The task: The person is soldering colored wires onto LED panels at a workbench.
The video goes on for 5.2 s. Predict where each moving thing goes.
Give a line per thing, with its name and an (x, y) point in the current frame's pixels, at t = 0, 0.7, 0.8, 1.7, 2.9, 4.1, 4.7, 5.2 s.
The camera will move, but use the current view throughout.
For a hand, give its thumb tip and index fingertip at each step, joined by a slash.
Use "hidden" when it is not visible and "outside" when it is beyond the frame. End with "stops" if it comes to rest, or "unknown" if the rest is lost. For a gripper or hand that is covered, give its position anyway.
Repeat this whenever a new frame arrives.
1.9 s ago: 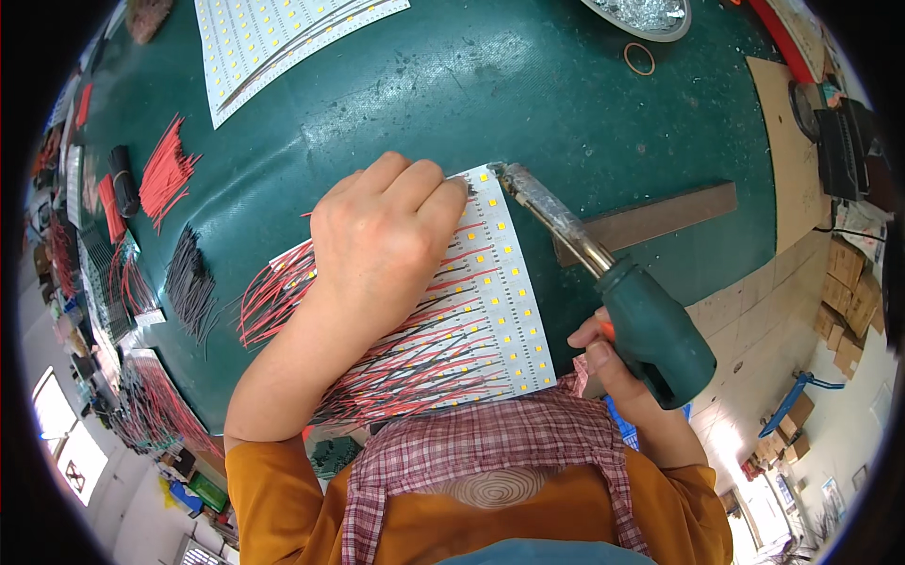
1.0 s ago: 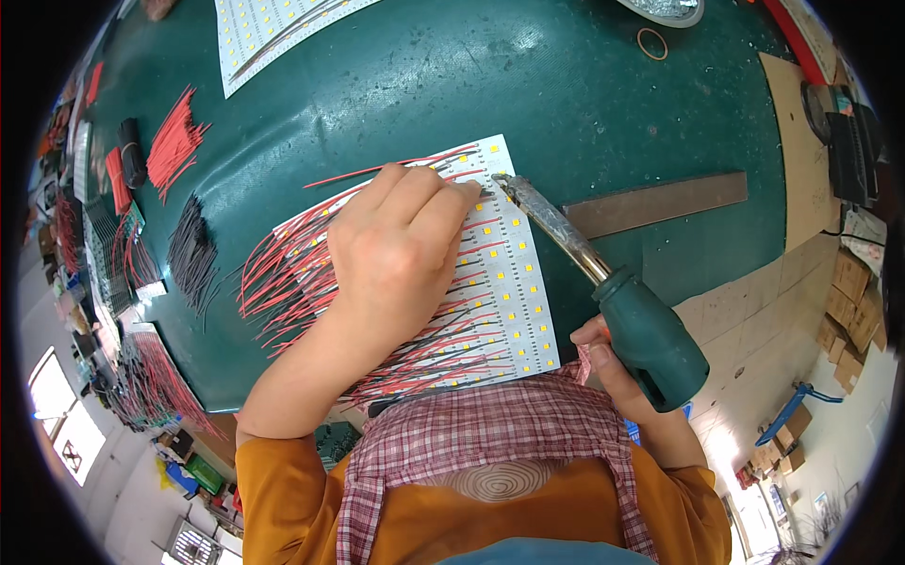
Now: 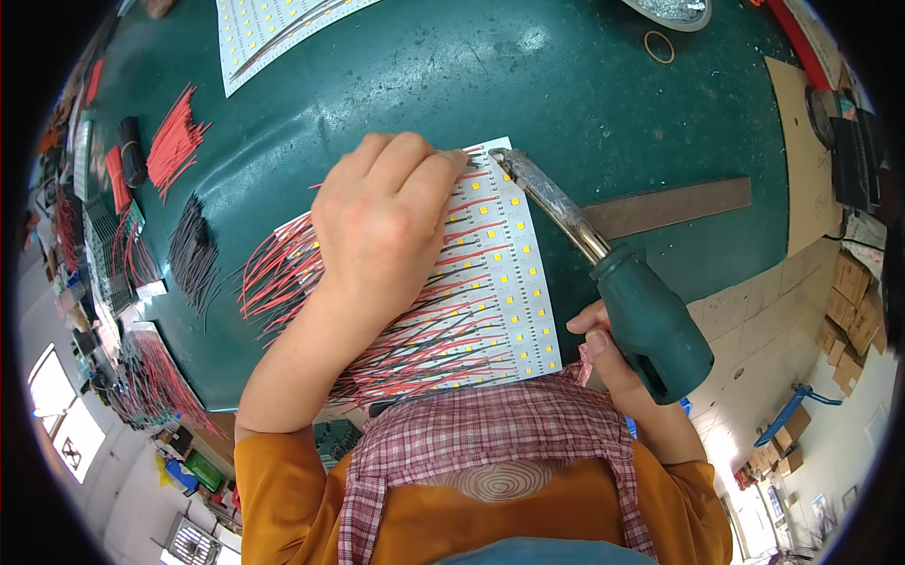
green-handled soldering gun: (621, 274) (623, 273) (623, 276) (633, 280) (638, 295) (633, 300) (620, 313) (643, 311)
left hand: (437, 182)/(453, 161) (449, 186)/(463, 169) (451, 193)/(462, 171) (448, 194)/(459, 171) (461, 214)/(471, 194) (455, 208)/(468, 191) (464, 239)/(480, 213) (467, 236)/(483, 212)
right hand: (577, 340)/(578, 316) (580, 341)/(581, 318) (580, 340)/(579, 319) (584, 342)/(586, 321) (585, 356)/(589, 334) (590, 356)/(593, 334) (580, 359)/(583, 342) (598, 360)/(594, 351)

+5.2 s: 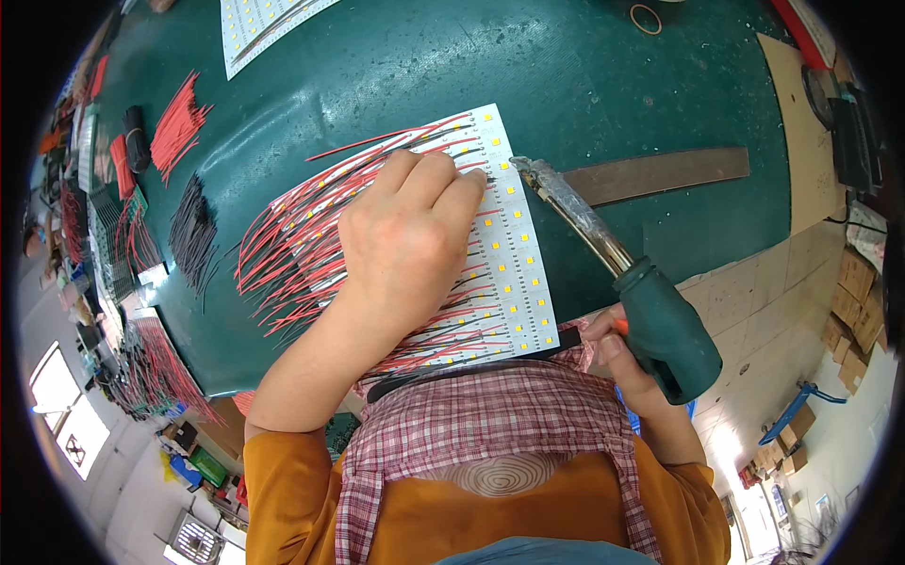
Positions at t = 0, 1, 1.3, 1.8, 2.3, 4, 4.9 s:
green-handled soldering gun: (642, 285) (620, 298) (611, 304) (626, 299) (607, 299) (608, 306) (626, 301)
white LED panel with red and black wires: (424, 246) (415, 232) (418, 236) (418, 236) (405, 219) (397, 210) (405, 221)
left hand: (459, 207)/(474, 182) (454, 211)/(467, 196) (458, 217)/(471, 200) (455, 219)/(468, 202) (444, 218)/(461, 196) (443, 223)/(461, 208) (445, 230)/(458, 205)
right hand: (597, 336)/(592, 327) (574, 346)/(574, 329) (578, 347)/(574, 329) (581, 349)/(584, 330) (571, 343)/(569, 318) (575, 346)/(573, 323) (577, 348)/(577, 330)

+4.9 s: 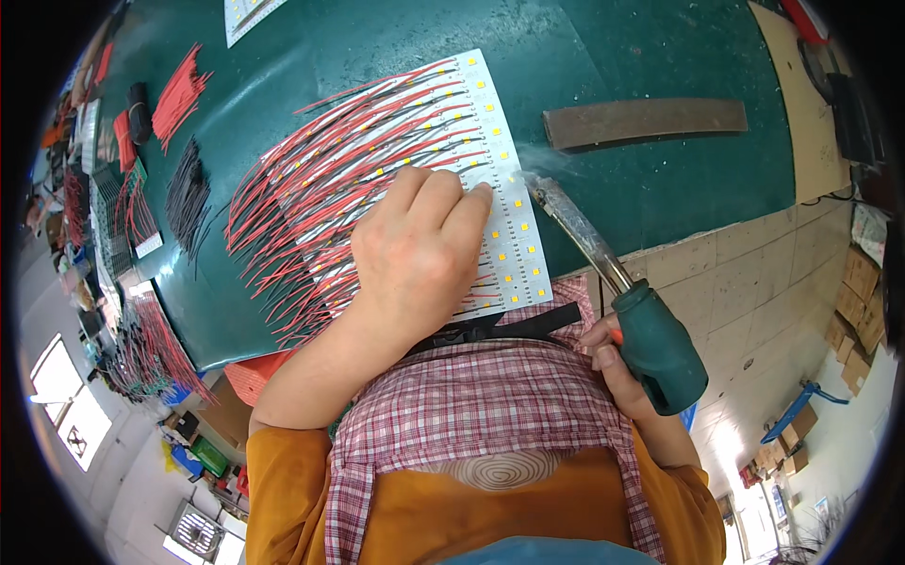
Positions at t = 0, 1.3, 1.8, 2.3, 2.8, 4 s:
green-handled soldering gun: (639, 305) (642, 285) (644, 288) (636, 286) (629, 296) (629, 320)
small bunch of red wires: hidden hidden (187, 66) (163, 66) hidden (499, 195)
left hand: (464, 220)/(479, 195) (178, 63)/(181, 56) (179, 68)/(184, 57) (157, 70)/(158, 62) (226, 79)/(231, 73) (468, 231)/(484, 198)
right hand: (587, 350)/(588, 332) (596, 337)/(605, 301) (599, 337)/(605, 308) (593, 335)/(599, 304) (582, 341)/(585, 322) (590, 355)/(584, 346)

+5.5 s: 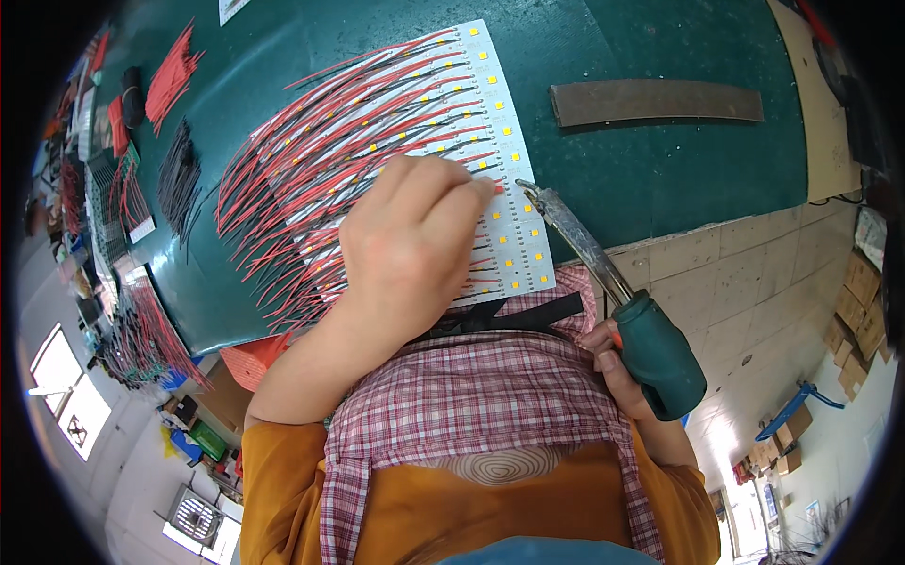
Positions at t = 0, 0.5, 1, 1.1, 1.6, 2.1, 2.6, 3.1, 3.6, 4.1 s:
green-handled soldering gun: (639, 316) (630, 326) (639, 325) (638, 326) (624, 321) (637, 324) (630, 336) (632, 334) (640, 339) (629, 347)
small bunch of red wires: (496, 184) (503, 205) (504, 204) hidden hidden hidden (509, 226) (509, 221) (512, 231) (515, 240)
left hand: (455, 209)/(477, 188) (468, 228)/(491, 211) (465, 227)/(489, 210) (464, 223)/(488, 208) (469, 233)/(492, 203) (470, 230)/(491, 204) (475, 253)/(497, 228) (476, 244)/(498, 228) (474, 244)/(499, 233) (483, 262)/(507, 244)
right hand: (588, 355)/(585, 337) (588, 356)/(589, 336) (591, 360)/(593, 339) (590, 361)/(594, 340) (592, 349)/(589, 338) (587, 359)/(586, 340) (589, 361)/(593, 347) (595, 360)/(597, 347) (600, 367)/(599, 346) (599, 366)/(601, 355)

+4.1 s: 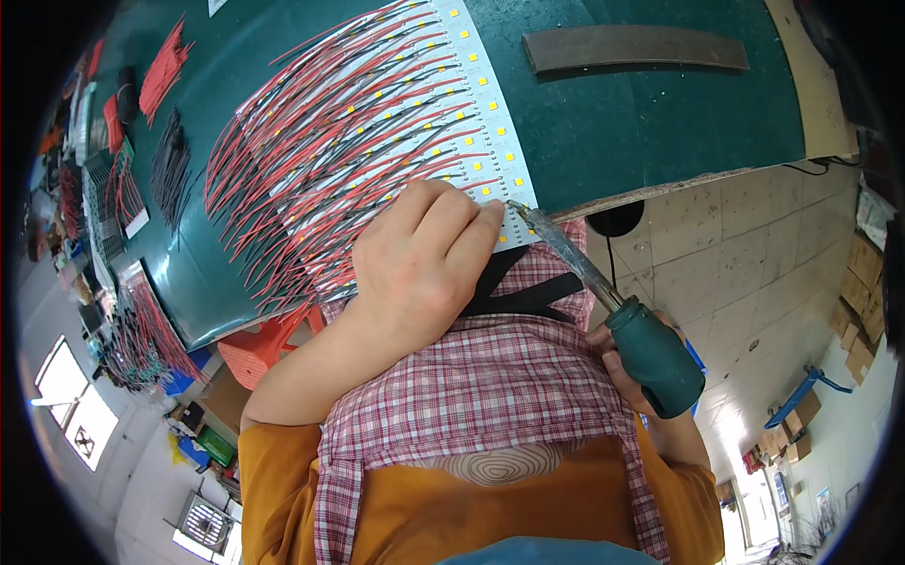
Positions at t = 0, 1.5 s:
green-handled soldering gun: (632, 322) (637, 264)
left hand: (471, 231)/(494, 208) (162, 151)/(159, 147)
right hand: (602, 344)/(603, 332) (600, 302)/(606, 264)

